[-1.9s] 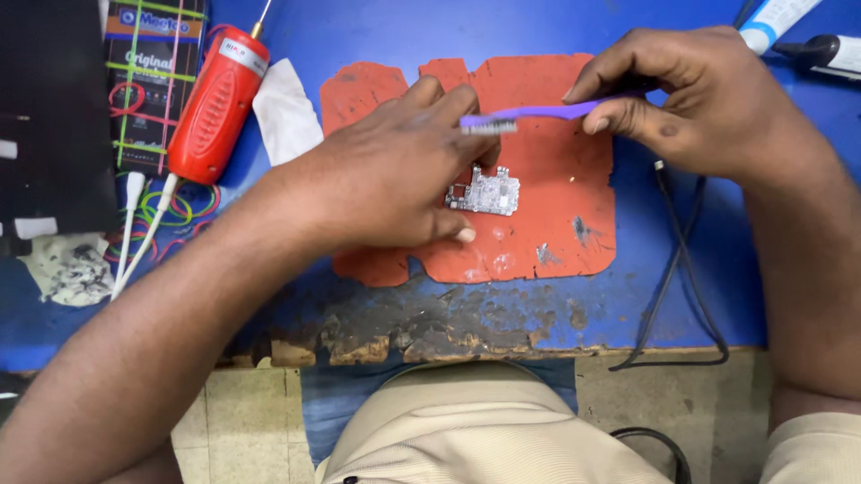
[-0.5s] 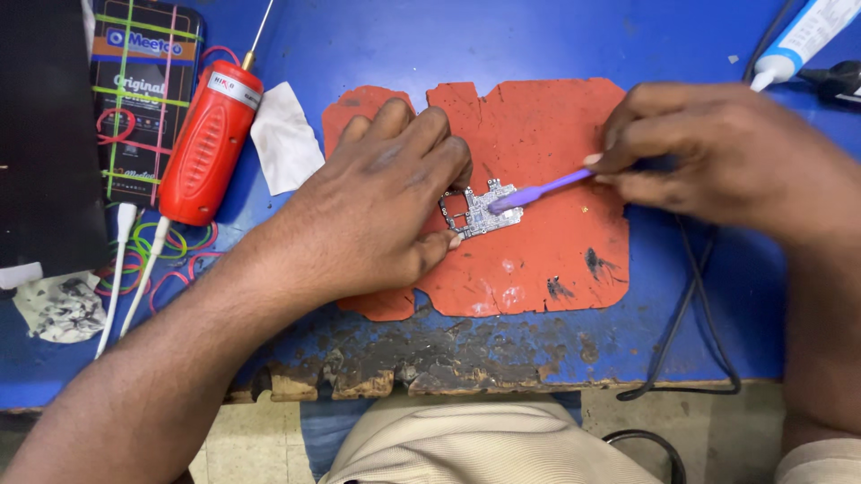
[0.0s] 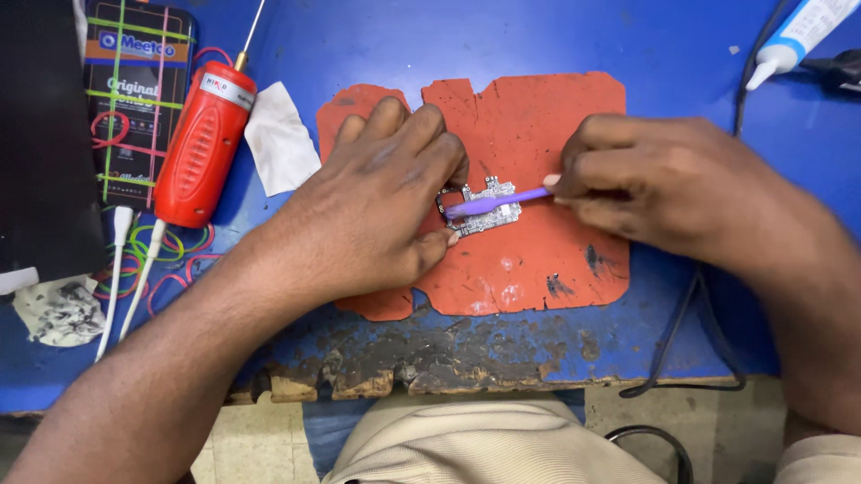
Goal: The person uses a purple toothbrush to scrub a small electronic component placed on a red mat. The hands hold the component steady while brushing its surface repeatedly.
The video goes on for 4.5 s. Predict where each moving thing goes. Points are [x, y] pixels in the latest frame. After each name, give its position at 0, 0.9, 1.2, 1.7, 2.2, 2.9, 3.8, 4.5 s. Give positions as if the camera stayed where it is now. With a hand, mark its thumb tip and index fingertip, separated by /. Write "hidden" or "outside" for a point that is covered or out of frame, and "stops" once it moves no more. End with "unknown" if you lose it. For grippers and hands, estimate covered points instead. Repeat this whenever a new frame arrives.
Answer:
purple toothbrush: [535, 194] [543, 181] [553, 175] [531, 197] [563, 188] [559, 197] [535, 198] [560, 180]
left hand: [439, 244]/[445, 181] [440, 241]/[447, 180] [439, 243]/[446, 182] [438, 242]/[446, 180] [436, 241]/[445, 179] [421, 194]/[449, 169] [421, 192]/[447, 170] [449, 246]/[450, 177]
right hand: [590, 208]/[578, 181] [588, 194]/[583, 173] [591, 193]/[577, 172] [596, 212]/[588, 195] [599, 211]/[581, 191] [602, 215]/[589, 194] [583, 212]/[573, 192] [599, 206]/[586, 188]

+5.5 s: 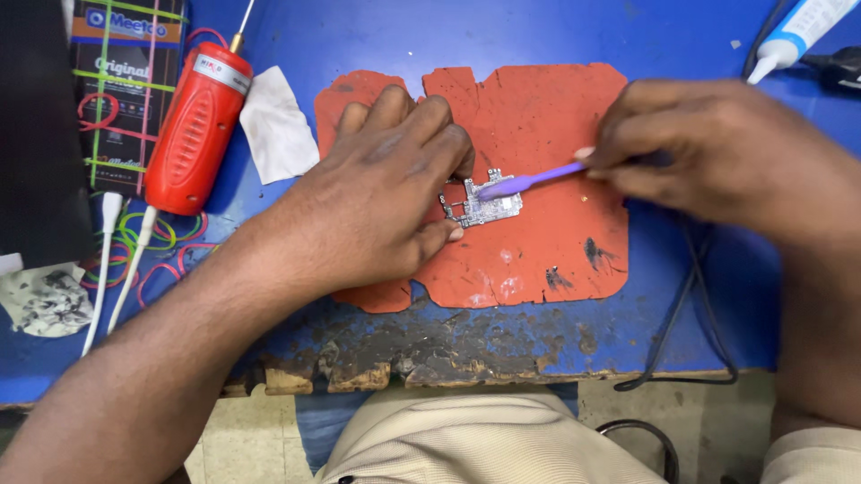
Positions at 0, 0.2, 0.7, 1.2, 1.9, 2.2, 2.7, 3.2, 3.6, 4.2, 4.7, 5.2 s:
purple toothbrush: [565, 171] [528, 185] [569, 166] [539, 177] [535, 188] [549, 181] [552, 184] [542, 179] [539, 195] [527, 207] [558, 198] [534, 198]
left hand: [446, 237]/[454, 172] [446, 237]/[448, 175] [448, 234]/[451, 172] [446, 238]/[448, 174] [447, 235]/[453, 173] [444, 236]/[453, 173] [426, 226]/[453, 174] [427, 228]/[450, 172] [423, 222]/[451, 167] [421, 199]/[447, 164] stops
right hand: [596, 189]/[580, 173] [582, 200]/[576, 181] [609, 190]/[590, 168] [590, 191]/[583, 175] [598, 202]/[589, 187] [598, 197]/[586, 179] [601, 202]/[588, 184] [597, 193]/[587, 175] [600, 207]/[593, 190] [578, 217]/[576, 201] [599, 219]/[586, 201] [588, 208]/[576, 185]

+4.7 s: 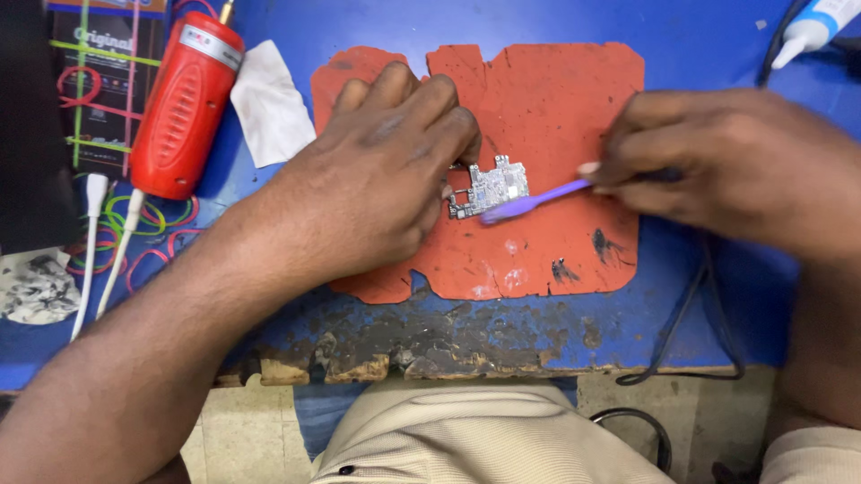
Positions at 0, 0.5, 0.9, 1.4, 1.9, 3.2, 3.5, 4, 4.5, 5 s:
purple toothbrush: [568, 188] [543, 188] [542, 193] [566, 160] [544, 167] [550, 187] [549, 187] [577, 150] [564, 162] [547, 187]
small silver circuit board: [491, 190] [486, 188] [488, 189] [488, 192] [489, 191] [493, 212] stops
left hand: [421, 188]/[452, 155] [424, 192]/[453, 150] [425, 191]/[454, 145] [429, 184]/[455, 151] [428, 192]/[457, 152] [444, 216]/[487, 178] stops
right hand: [611, 211]/[597, 192] [600, 199]/[588, 175] [603, 204]/[595, 185] [599, 182]/[584, 159] [611, 187]/[605, 169] [630, 151]/[601, 155] [614, 140]/[596, 155] [619, 126]/[605, 131] [619, 137]/[598, 146] [622, 144]/[593, 154]

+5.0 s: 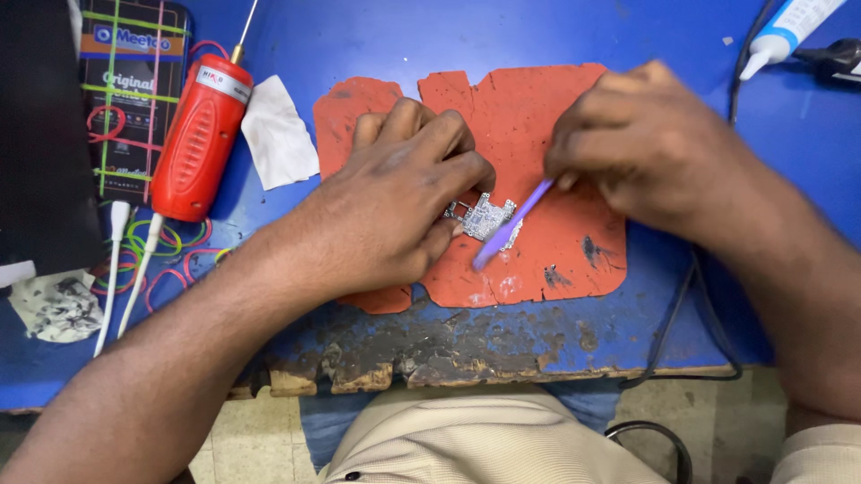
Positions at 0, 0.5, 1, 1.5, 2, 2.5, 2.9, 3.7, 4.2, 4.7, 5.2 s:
purple toothbrush: [534, 198] [563, 169] [547, 193] [530, 191] [545, 161] [525, 185] [542, 158] [527, 178] [524, 180] [542, 156] [533, 173]
right hand: [601, 156]/[574, 166] [595, 151]/[583, 148] [609, 178]/[580, 170] [587, 152]/[557, 160] [585, 140]/[564, 138] [597, 161]/[557, 165] [595, 140]/[563, 142] [601, 154]/[561, 158] [589, 141]/[559, 149] [586, 133]/[565, 136] [588, 151]/[567, 158]

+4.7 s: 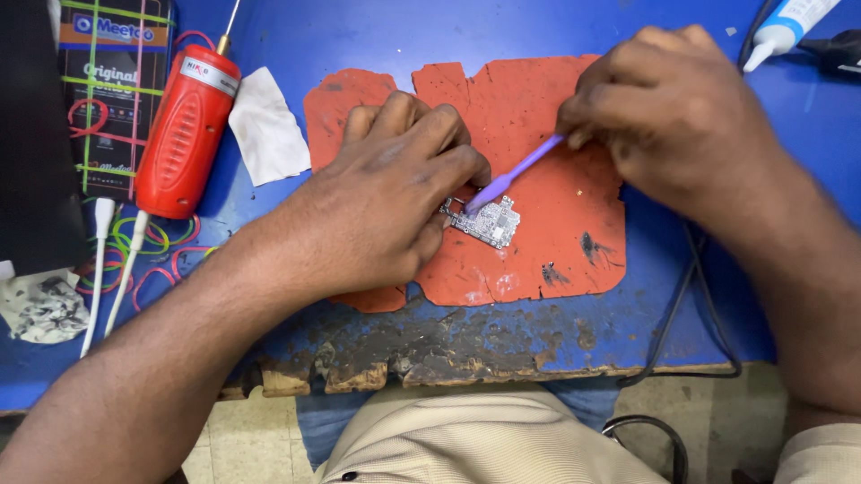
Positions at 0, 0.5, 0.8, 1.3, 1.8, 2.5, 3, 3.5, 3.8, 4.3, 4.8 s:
purple toothbrush: [540, 152] [530, 169] [532, 171] [529, 177] [550, 162] [556, 166] [543, 194] [544, 186] [581, 137] [595, 108] [536, 160]
small silver circuit board: [484, 219] [483, 217] [483, 219] [483, 219] [482, 218] [481, 219] [481, 216] [480, 217] [492, 217] [482, 190] [485, 191]
left hand: [430, 216]/[473, 183] [428, 213]/[468, 180] [426, 216]/[469, 180] [428, 219]/[471, 180] [426, 218]/[471, 178] [425, 219]/[473, 176] [424, 214]/[472, 177] [436, 229]/[473, 179] [451, 228]/[474, 182] [451, 179]/[436, 156] [464, 245]/[502, 161]
right hand: [584, 127]/[562, 131] [586, 146]/[565, 153] [589, 153]/[566, 155] [595, 133]/[564, 144] [596, 139]/[572, 135] [594, 138]/[576, 144] [615, 164]/[575, 166] [591, 178]/[559, 161] [634, 112]/[640, 107] [639, 76]/[647, 79] [601, 125]/[576, 130]

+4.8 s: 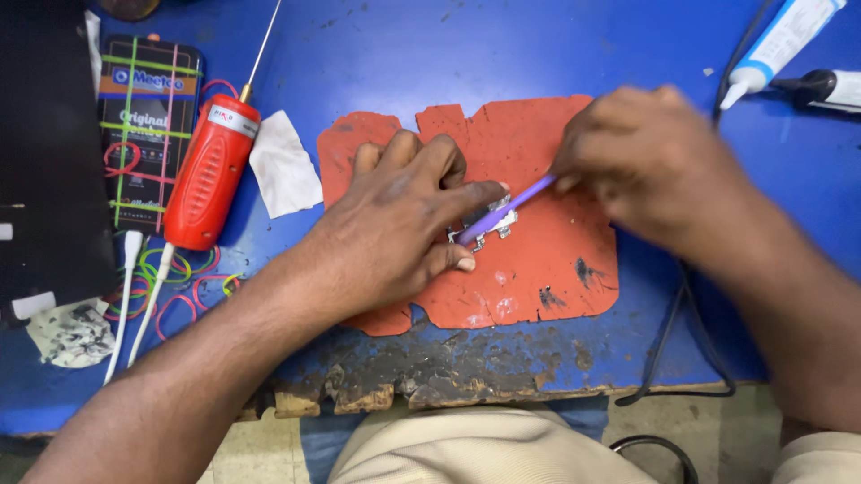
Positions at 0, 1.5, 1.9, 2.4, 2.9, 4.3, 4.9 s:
purple toothbrush: [531, 192] [548, 167] [543, 182] [561, 170] [573, 165] [525, 178] [540, 179]
left hand: [465, 271]/[499, 194] [470, 273]/[485, 172] [469, 272]/[487, 189] [471, 274]/[490, 192] [467, 275]/[489, 193] [459, 260]/[493, 168] [452, 261]/[489, 186]
right hand: [590, 161]/[567, 166] [595, 148]/[586, 161] [614, 154]/[597, 165] [614, 140]/[587, 157] [634, 142]/[618, 156] [573, 163]/[569, 178] [597, 155]/[585, 171]

